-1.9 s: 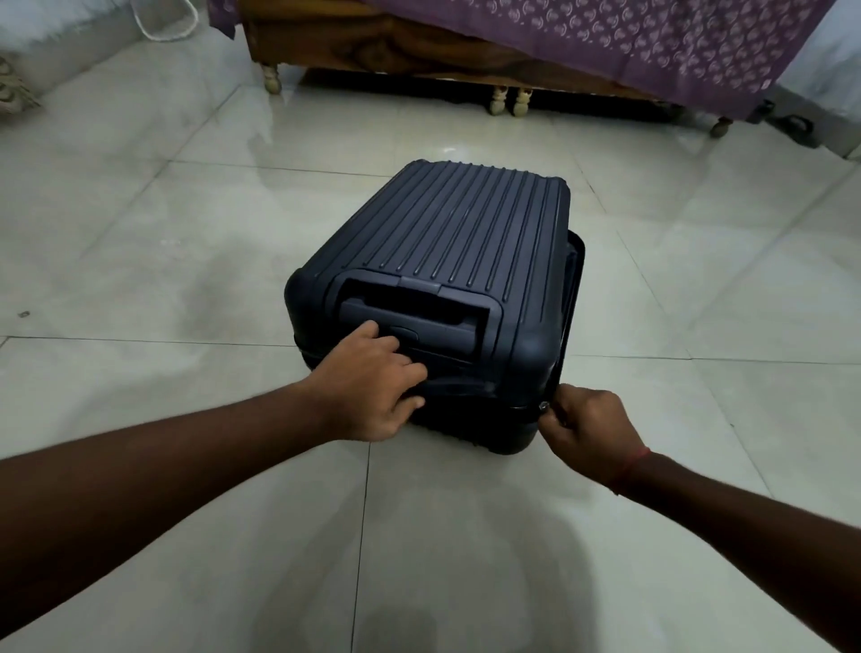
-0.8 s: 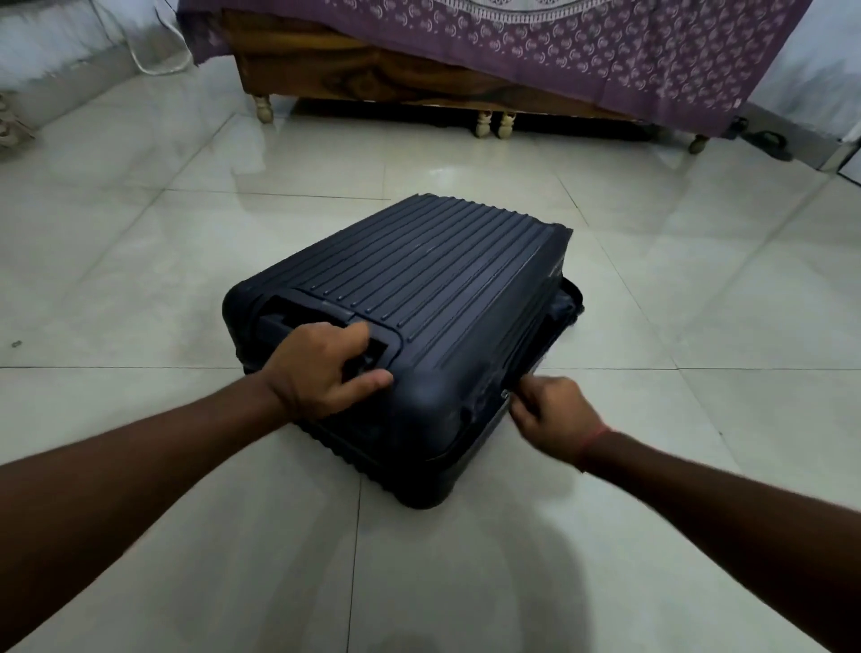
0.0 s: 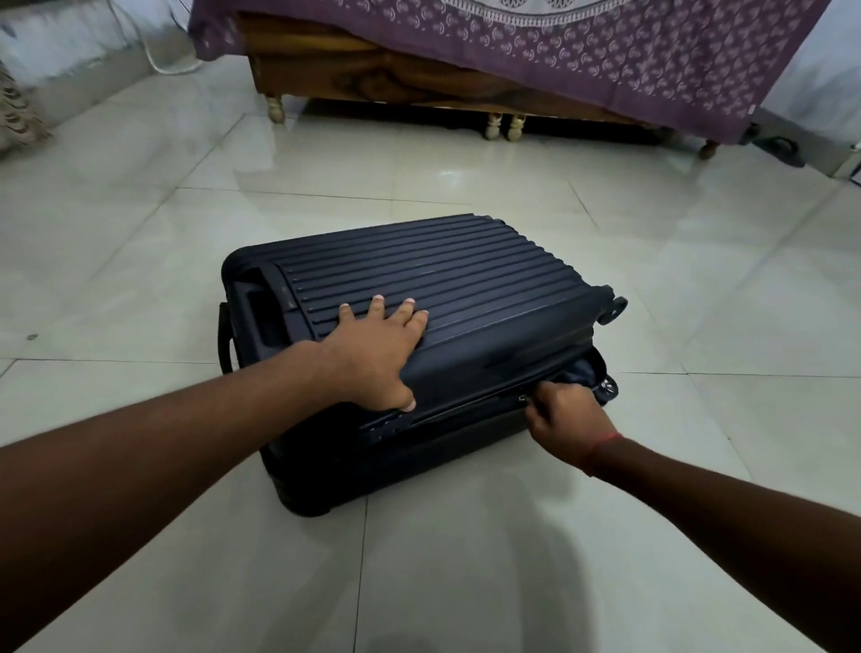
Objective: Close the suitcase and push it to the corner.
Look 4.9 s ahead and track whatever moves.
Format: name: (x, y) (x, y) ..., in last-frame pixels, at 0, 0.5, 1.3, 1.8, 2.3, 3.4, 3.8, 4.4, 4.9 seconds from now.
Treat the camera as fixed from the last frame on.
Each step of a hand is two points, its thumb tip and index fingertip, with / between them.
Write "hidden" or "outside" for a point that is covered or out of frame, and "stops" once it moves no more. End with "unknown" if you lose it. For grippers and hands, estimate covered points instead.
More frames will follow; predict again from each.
black ribbed hard-shell suitcase: (414, 343) (385, 341) (380, 340) (405, 324) (408, 320) (385, 301) (377, 298) (380, 289) (386, 291)
left hand: (414, 400)/(422, 304) (446, 411)/(447, 304) (501, 389)/(480, 304) (590, 382)/(586, 357) (580, 398)/(593, 361) (478, 378)/(506, 294) (458, 366)/(487, 296) (535, 320)/(548, 284) (531, 290)/(538, 283)
right hand: (533, 401)/(547, 412) (471, 447)/(487, 460) (583, 430)/(593, 443) (589, 430)/(605, 444) (597, 416)/(606, 437) (507, 401)/(523, 415) (506, 374)/(521, 388) (505, 391)/(519, 396) (501, 382)/(510, 395)

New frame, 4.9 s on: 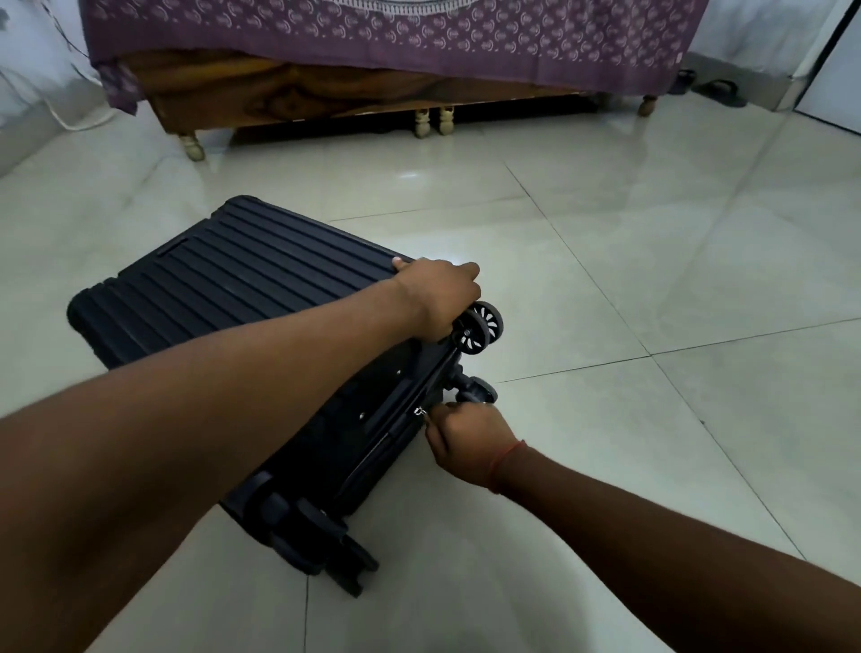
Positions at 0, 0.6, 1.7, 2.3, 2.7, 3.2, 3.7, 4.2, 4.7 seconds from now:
black ribbed hard-shell suitcase: (276, 347) (219, 393) (243, 379) (243, 353) (215, 215) (142, 282) (222, 215) outside outside
left hand: (441, 314)/(451, 303) (334, 470)/(379, 462) (164, 312)/(110, 315) (129, 278)/(105, 312) (73, 298)/(4, 282) outside outside outside outside
right hand: (432, 420)/(446, 431) (414, 433)/(437, 442) (328, 288)/(335, 305) (322, 269)/(350, 268) (338, 259)/(383, 200) (355, 419)/(436, 306) (393, 344)/(414, 286) unknown

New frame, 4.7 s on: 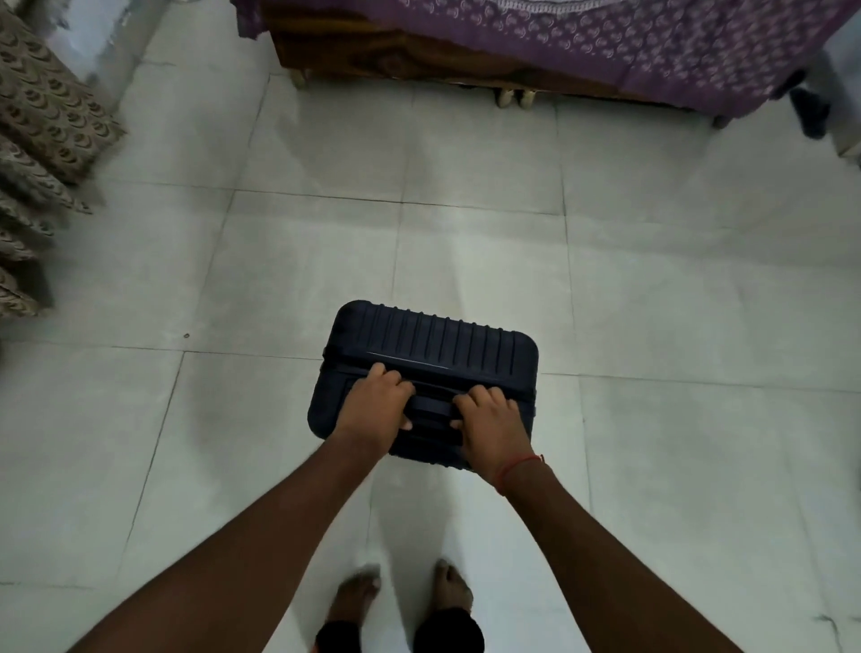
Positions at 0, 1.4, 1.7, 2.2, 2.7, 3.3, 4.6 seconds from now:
black ribbed hard-shell suitcase: (425, 388) hidden hidden hidden hidden outside outside

